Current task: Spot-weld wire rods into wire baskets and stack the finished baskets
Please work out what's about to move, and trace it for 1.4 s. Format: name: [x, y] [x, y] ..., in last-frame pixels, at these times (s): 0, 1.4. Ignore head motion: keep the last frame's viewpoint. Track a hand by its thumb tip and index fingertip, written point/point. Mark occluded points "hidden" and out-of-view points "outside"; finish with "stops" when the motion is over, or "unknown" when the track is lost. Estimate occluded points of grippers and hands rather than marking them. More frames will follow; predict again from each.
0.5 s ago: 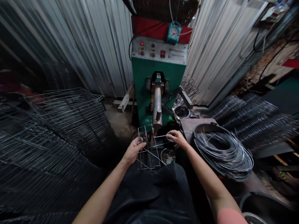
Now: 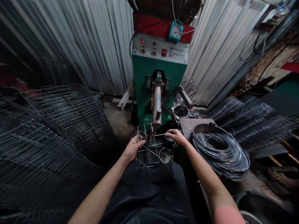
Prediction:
right hand: [165, 134]/[166, 136] [179, 138]/[175, 136]

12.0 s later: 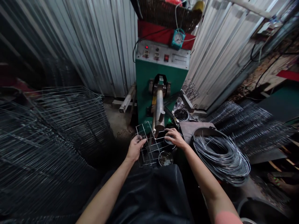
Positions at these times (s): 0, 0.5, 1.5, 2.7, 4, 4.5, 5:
wire basket with arched handle: [151, 144] [151, 145] [142, 163] [149, 148] [136, 167] [146, 210] [149, 185]
left hand: [147, 139]/[142, 139] [146, 138]/[141, 138] [135, 161]/[131, 161] [144, 142]/[140, 141] [117, 164]/[115, 160] [125, 190]/[124, 194] [126, 204]/[137, 196]
right hand: [164, 137]/[164, 137] [164, 136]/[164, 136] [162, 159]/[162, 158] [170, 137]/[171, 140] [190, 153]/[190, 142] outside [168, 211]/[164, 208]

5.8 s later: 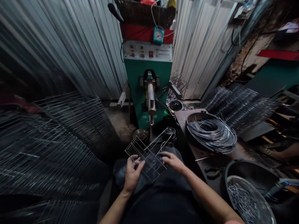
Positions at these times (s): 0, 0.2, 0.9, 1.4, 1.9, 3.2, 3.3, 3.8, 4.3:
wire basket with arched handle: [149, 156] [147, 156] [148, 147] [150, 136] [150, 132] [149, 131] stops
left hand: [143, 161]/[137, 156] [144, 160]/[137, 155] [146, 147]/[141, 147] [148, 135]/[142, 134] [148, 130]/[144, 131] [146, 130]/[141, 131] [146, 129]/[141, 130] [145, 127]/[140, 128] [145, 125]/[139, 127]
right hand: [161, 156]/[158, 154] [162, 137]/[159, 136] [162, 126]/[162, 129] [158, 121]/[160, 123] [158, 116]/[161, 118] [156, 115]/[157, 118] stops

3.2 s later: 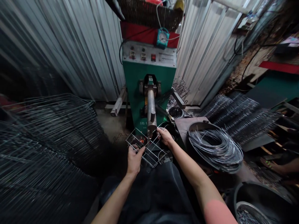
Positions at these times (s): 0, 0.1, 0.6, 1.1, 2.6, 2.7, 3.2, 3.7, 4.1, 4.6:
wire basket with arched handle: [147, 147] [146, 146] [145, 144] [146, 144] [132, 176] [133, 177] outside outside [142, 217] [144, 213]
left hand: [144, 146]/[137, 147] [144, 145]/[137, 146] [142, 142]/[136, 142] [142, 140]/[136, 141] [109, 181]/[106, 172] [107, 182]/[106, 173] [103, 182]/[100, 154] unknown
right hand: [156, 127]/[157, 130] [155, 127]/[156, 130] [153, 125]/[156, 128] [153, 126]/[156, 128] [185, 155]/[185, 137] [185, 155]/[183, 139] [148, 186]/[157, 172] [163, 141]/[160, 134] [162, 151]/[159, 148] [159, 148]/[154, 144]

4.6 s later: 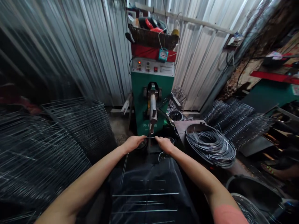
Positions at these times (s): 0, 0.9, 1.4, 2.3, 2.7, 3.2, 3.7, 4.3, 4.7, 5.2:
wire basket with arched handle: [146, 193] [149, 184] [150, 181] [150, 178] [150, 180] [150, 179] [148, 185] [149, 186] stops
left hand: [143, 141]/[147, 138] [145, 136]/[147, 136] [146, 137]/[147, 137] [146, 135]/[147, 136] [146, 135]/[147, 136] [146, 135]/[148, 135] [116, 171]/[121, 171] unknown
right hand: [159, 142]/[155, 139] [157, 136]/[155, 135] [157, 136]/[155, 135] [157, 135]/[155, 136] [157, 136]/[156, 137] [159, 135]/[159, 139] [184, 192]/[178, 185] [177, 206]/[168, 193] [178, 202]/[171, 197] [175, 202]/[168, 200]

